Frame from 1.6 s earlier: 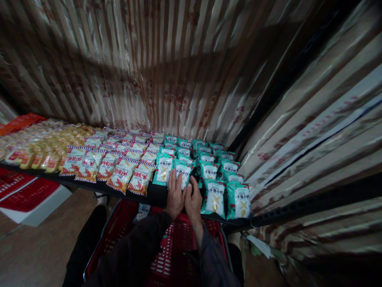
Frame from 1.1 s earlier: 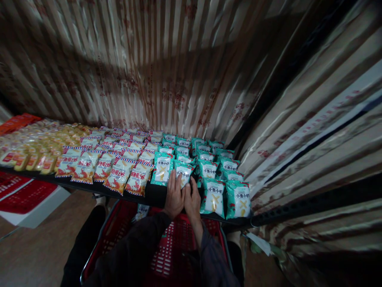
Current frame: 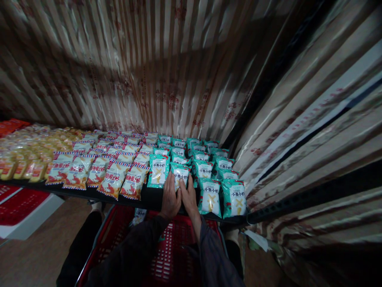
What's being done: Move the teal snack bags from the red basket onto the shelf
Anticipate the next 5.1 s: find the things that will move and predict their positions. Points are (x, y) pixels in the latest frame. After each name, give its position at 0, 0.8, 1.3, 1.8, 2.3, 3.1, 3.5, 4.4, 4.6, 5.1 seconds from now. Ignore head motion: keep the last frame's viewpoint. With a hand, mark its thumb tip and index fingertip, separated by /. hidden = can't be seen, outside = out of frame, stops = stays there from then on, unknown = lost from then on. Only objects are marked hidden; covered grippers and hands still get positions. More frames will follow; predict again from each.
left hand: (178, 188)/(174, 174) (177, 185)/(174, 173) (178, 174)/(172, 165) (178, 168)/(173, 161) (179, 160)/(172, 157) (179, 162)/(174, 158) (180, 164)/(175, 159) (182, 189)/(177, 178) (182, 192)/(177, 181) (180, 194)/(176, 182)
right hand: (182, 179)/(188, 172) (182, 179)/(189, 173) (183, 178)/(190, 171) (185, 177)/(192, 172) (185, 177)/(192, 172) (182, 180)/(195, 172) (182, 181)/(193, 172) (182, 185)/(192, 175) stops

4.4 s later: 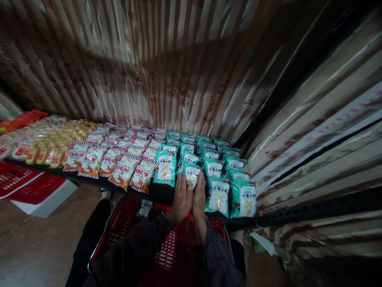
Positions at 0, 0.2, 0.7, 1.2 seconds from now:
left hand: (190, 186)/(186, 175) (190, 189)/(186, 178) (188, 191)/(184, 178) (188, 196)/(186, 181)

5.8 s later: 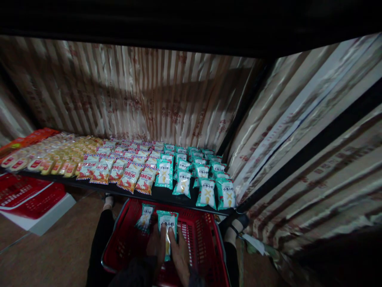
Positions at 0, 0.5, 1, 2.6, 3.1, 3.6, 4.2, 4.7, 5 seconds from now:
teal snack bag: (167, 231) (170, 230) (176, 228) (176, 212) (178, 212) (179, 212) (180, 201) (182, 196) (182, 193)
left hand: (161, 226)/(160, 223) (164, 222)/(168, 224) (169, 220)/(173, 224) (168, 199)/(171, 204) (170, 200)/(174, 203) (175, 214)/(174, 210) (176, 203)/(174, 197) (178, 197)/(177, 191) (177, 195)/(176, 188)
right hand: (170, 228)/(172, 225) (176, 226)/(174, 224) (182, 226)/(179, 224) (183, 217)/(181, 211) (185, 214)/(181, 212) (186, 215)/(183, 213) (182, 208)/(185, 202) (184, 202)/(187, 197) (185, 198)/(188, 194)

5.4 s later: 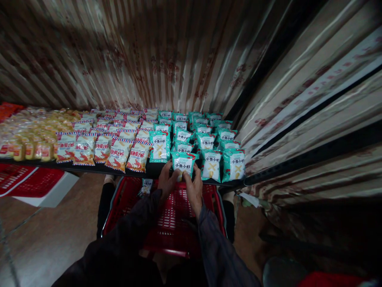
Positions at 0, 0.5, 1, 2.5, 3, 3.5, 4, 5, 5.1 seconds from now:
teal snack bag: (183, 166) (186, 165) (187, 161) stops
right hand: (186, 172)/(191, 164) (185, 169)/(190, 165) (186, 164)/(192, 160) (187, 169)/(198, 159) (188, 168)/(200, 158) (187, 169)/(197, 159) (192, 161)/(203, 154) (198, 148)/(197, 148) (199, 148)/(199, 146)

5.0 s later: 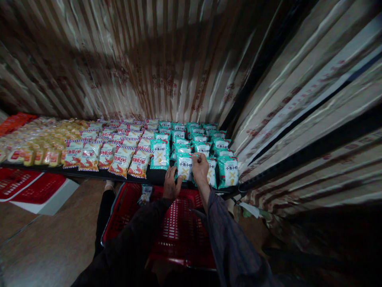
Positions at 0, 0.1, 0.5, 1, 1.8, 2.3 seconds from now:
right hand: (194, 155)/(193, 155) (195, 155)/(195, 153) (190, 169)/(199, 157) (186, 179)/(191, 167) (202, 178)/(213, 169) (200, 174)/(210, 166)

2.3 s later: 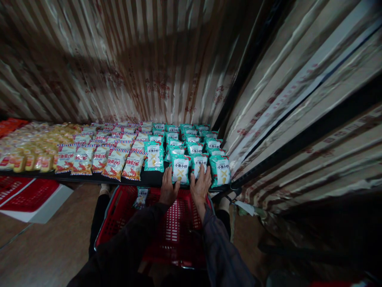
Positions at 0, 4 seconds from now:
teal snack bag: (141, 198) (159, 208)
left hand: (178, 181)/(172, 168) (159, 208)/(156, 203)
right hand: (193, 174)/(202, 165) (161, 204)/(160, 202)

